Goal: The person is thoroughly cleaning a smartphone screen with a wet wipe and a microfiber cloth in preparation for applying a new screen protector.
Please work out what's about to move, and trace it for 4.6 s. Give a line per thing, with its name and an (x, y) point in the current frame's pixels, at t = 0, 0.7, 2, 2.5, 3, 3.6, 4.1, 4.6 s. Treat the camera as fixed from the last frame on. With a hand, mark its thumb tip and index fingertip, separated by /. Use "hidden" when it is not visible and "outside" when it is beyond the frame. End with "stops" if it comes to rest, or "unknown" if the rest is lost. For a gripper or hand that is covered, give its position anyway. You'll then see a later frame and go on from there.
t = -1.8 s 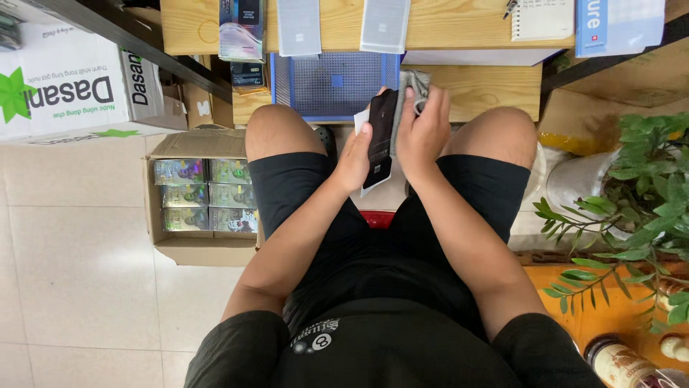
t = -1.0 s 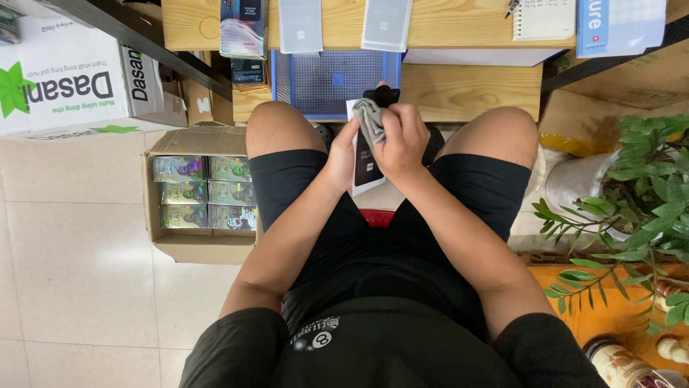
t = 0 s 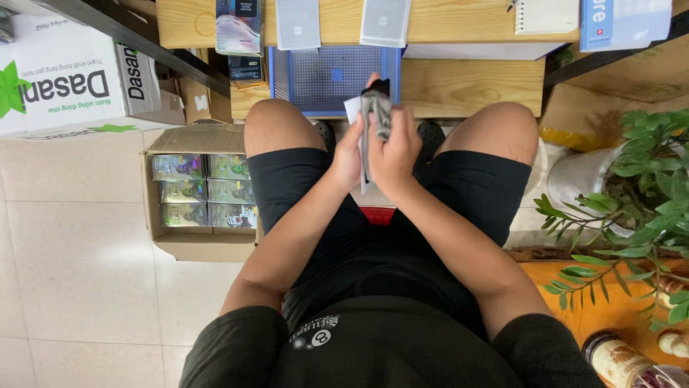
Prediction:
gray microfiber cloth: (376, 114) (349, 148) (401, 87) (365, 131) (407, 87) (335, 172) (426, 145) (387, 121)
black glass screen protector: (377, 91) (343, 101) (375, 133) (336, 105) (381, 135) (350, 108) (353, 142) (374, 193)
white paper sleeve: (353, 109) (312, 91) (357, 115) (303, 92) (369, 113) (319, 90) (320, 156) (355, 202)
left hand: (355, 94)/(388, 91) (313, 83)/(356, 70) (360, 114)/(385, 102) (307, 92)/(347, 72) (377, 111)/(393, 107) (323, 94)/(363, 87) (312, 103)/(382, 111) (365, 138)/(391, 129)
right hand: (372, 112)/(383, 117) (345, 146)/(361, 148) (402, 88)/(411, 89) (368, 134)/(375, 127) (406, 85)/(415, 89) (340, 161)/(336, 160) (450, 132)/(452, 116) (356, 156)/(346, 140)

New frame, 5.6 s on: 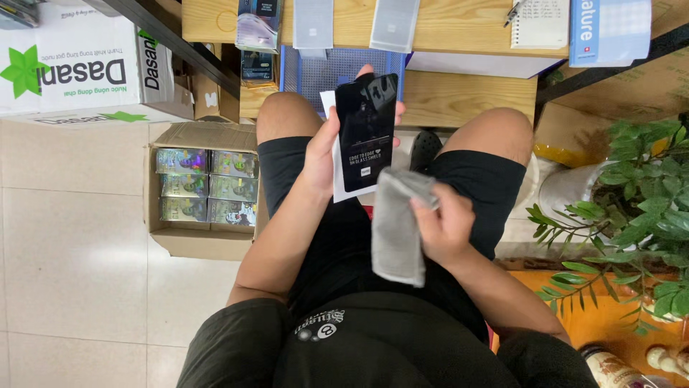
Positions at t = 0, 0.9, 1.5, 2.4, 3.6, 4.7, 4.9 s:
gray microfiber cloth: (399, 224) (386, 143) (404, 116) (411, 162) (450, 25) outside outside
black glass screen protector: (366, 131) (382, 191) (379, 182) (340, 110) (376, 92) (426, 110) (425, 117)
white paper sleeve: (337, 151) (364, 217) (362, 192) (315, 152) (350, 111) (367, 139) (366, 133)
left hand: (334, 96)/(391, 92) (373, 153)/(394, 159) (366, 129)/(398, 133) (295, 84)/(327, 41) (351, 65)/(395, 62) (360, 103)/(370, 119) (355, 105)/(364, 117)
right hand: (415, 201)/(420, 192) (396, 139)/(385, 138) (385, 134)/(383, 114) (430, 142)/(421, 141) (449, 29)/outside (473, 48)/(433, 47) (470, 59)/(430, 61)

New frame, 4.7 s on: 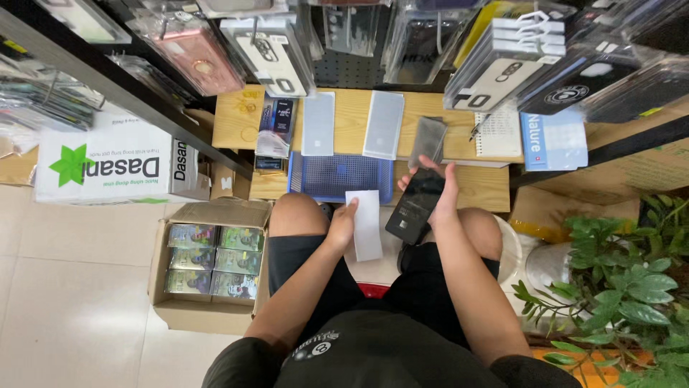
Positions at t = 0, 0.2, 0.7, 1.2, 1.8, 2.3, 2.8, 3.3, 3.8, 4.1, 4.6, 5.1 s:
black glass screen protector: (416, 205) (415, 209) (419, 187) (452, 150) (442, 152) (406, 142) hidden hidden hidden hidden hidden hidden
white paper sleeve: (365, 224) (365, 218) (373, 215) (379, 187) (383, 192) (388, 185) (370, 163) (382, 140) (383, 136) (386, 135) (386, 128) (384, 138)
left hand: (360, 195)/(368, 207) (355, 195)/(363, 205) (374, 192)/(374, 197) (393, 178)/(386, 181) (396, 185)/(388, 189) (396, 166)/(396, 168) (365, 143)/(365, 142) (374, 143)/(354, 129) (366, 137)/(354, 134) (361, 135)/(357, 130) (349, 123)/(356, 121) (371, 142)/(352, 141)
right hand: (450, 160)/(418, 156) (449, 166)/(417, 164) (462, 147)/(425, 138) (511, 117)/(468, 104) (491, 113)/(445, 112) (426, 115)/(403, 121) (380, 148)/(376, 134) (384, 146)/(412, 138) (395, 138)/(411, 127) (401, 138)/(411, 137) (399, 136)/(406, 128) (384, 142)/(415, 142)

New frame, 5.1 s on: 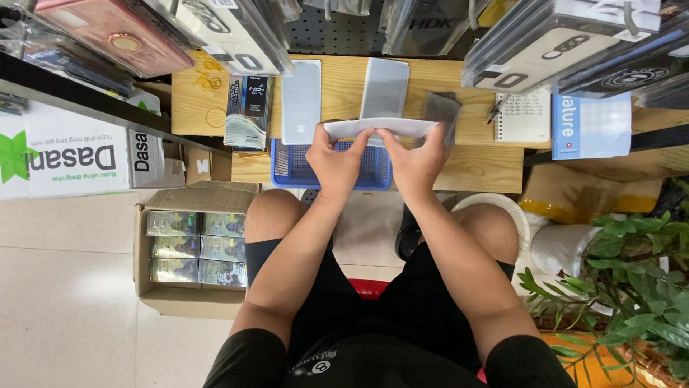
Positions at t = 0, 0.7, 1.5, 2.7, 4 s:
white paper sleeve: (380, 128) (378, 123) (382, 102) (387, 100) (387, 100)
white paper sleeve: (301, 100) (301, 100) (301, 100) (301, 100) (363, 101)
left hand: (364, 133)/(340, 132) (347, 126)/(338, 119) (311, 110)/(299, 97) (317, 132)/(283, 102) (351, 121)/(351, 115)
right hand: (379, 132)/(419, 133) (400, 126)/(409, 131) (374, 148)/(378, 120) (372, 151)/(377, 130) (371, 144)/(368, 150)

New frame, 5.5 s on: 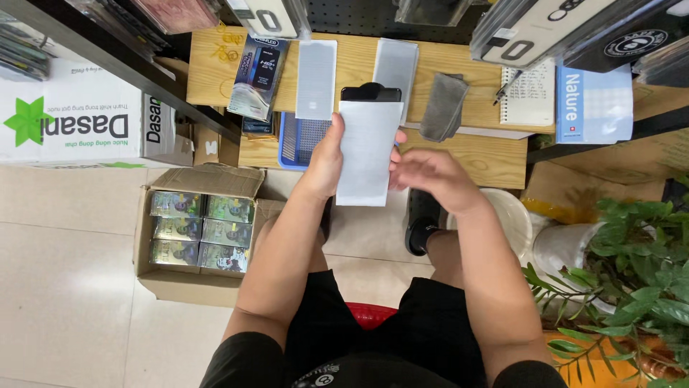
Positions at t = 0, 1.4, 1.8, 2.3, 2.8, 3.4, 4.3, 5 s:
white paper sleeve: (366, 152) (386, 244) (365, 117) (348, 106) (363, 114) (382, 123) (389, 99) (390, 99)
black glass screen protector: (371, 94) (397, 186) (383, 166) (373, 154) (344, 135) (385, 168) (362, 149) (361, 150)
left hand: (333, 101)/(401, 131) (382, 130)/(433, 155) (361, 113)/(415, 137) (346, 113)/(398, 122) (302, 100)/(373, 111) (370, 125)/(404, 127) (336, 110)/(383, 105) (329, 111)/(378, 97)
right hand: (399, 177)/(391, 169) (469, 124)/(438, 93) (423, 167)/(422, 113) (376, 195)/(365, 149) (357, 220)/(340, 181) (385, 188)/(380, 132) (350, 207)/(340, 162) (350, 220)/(334, 174)

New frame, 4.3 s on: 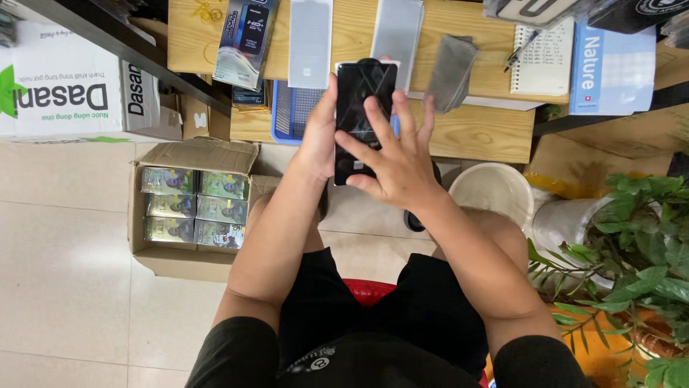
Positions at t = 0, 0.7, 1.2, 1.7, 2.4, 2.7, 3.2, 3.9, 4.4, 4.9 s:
gray microfiber cloth: (451, 72) (451, 72) (451, 72) (451, 72) (451, 72) (451, 72) (451, 72) (441, 77) (455, 76) (422, 103)
white paper sleeve: (392, 64) (392, 64) (377, 93) (370, 90) (359, 45) (352, 40) (377, 89) (395, 84) (401, 62) (376, 84)
black glass screen protector: (362, 121) (360, 122) (384, 142) (384, 141) (337, 106) (330, 106) (382, 144) (362, 135) (370, 121) (385, 136)
left hand: (332, 76)/(385, 71) (324, 77)/(379, 62) (368, 100)/(412, 96) (360, 100)/(403, 94) (295, 62)/(343, 39) (286, 61)/(335, 33) (366, 95)/(415, 94) (325, 83)/(390, 75) (334, 73)/(392, 59) (365, 95)/(397, 90)
right hand: (349, 185)/(337, 136) (349, 199)/(331, 149) (386, 163)/(374, 103) (397, 139)/(406, 79) (341, 209)/(319, 168) (364, 200)/(337, 154) (426, 134)/(425, 74) (442, 87)/(466, 90) (458, 67)/(459, 67) (417, 86)/(431, 95)

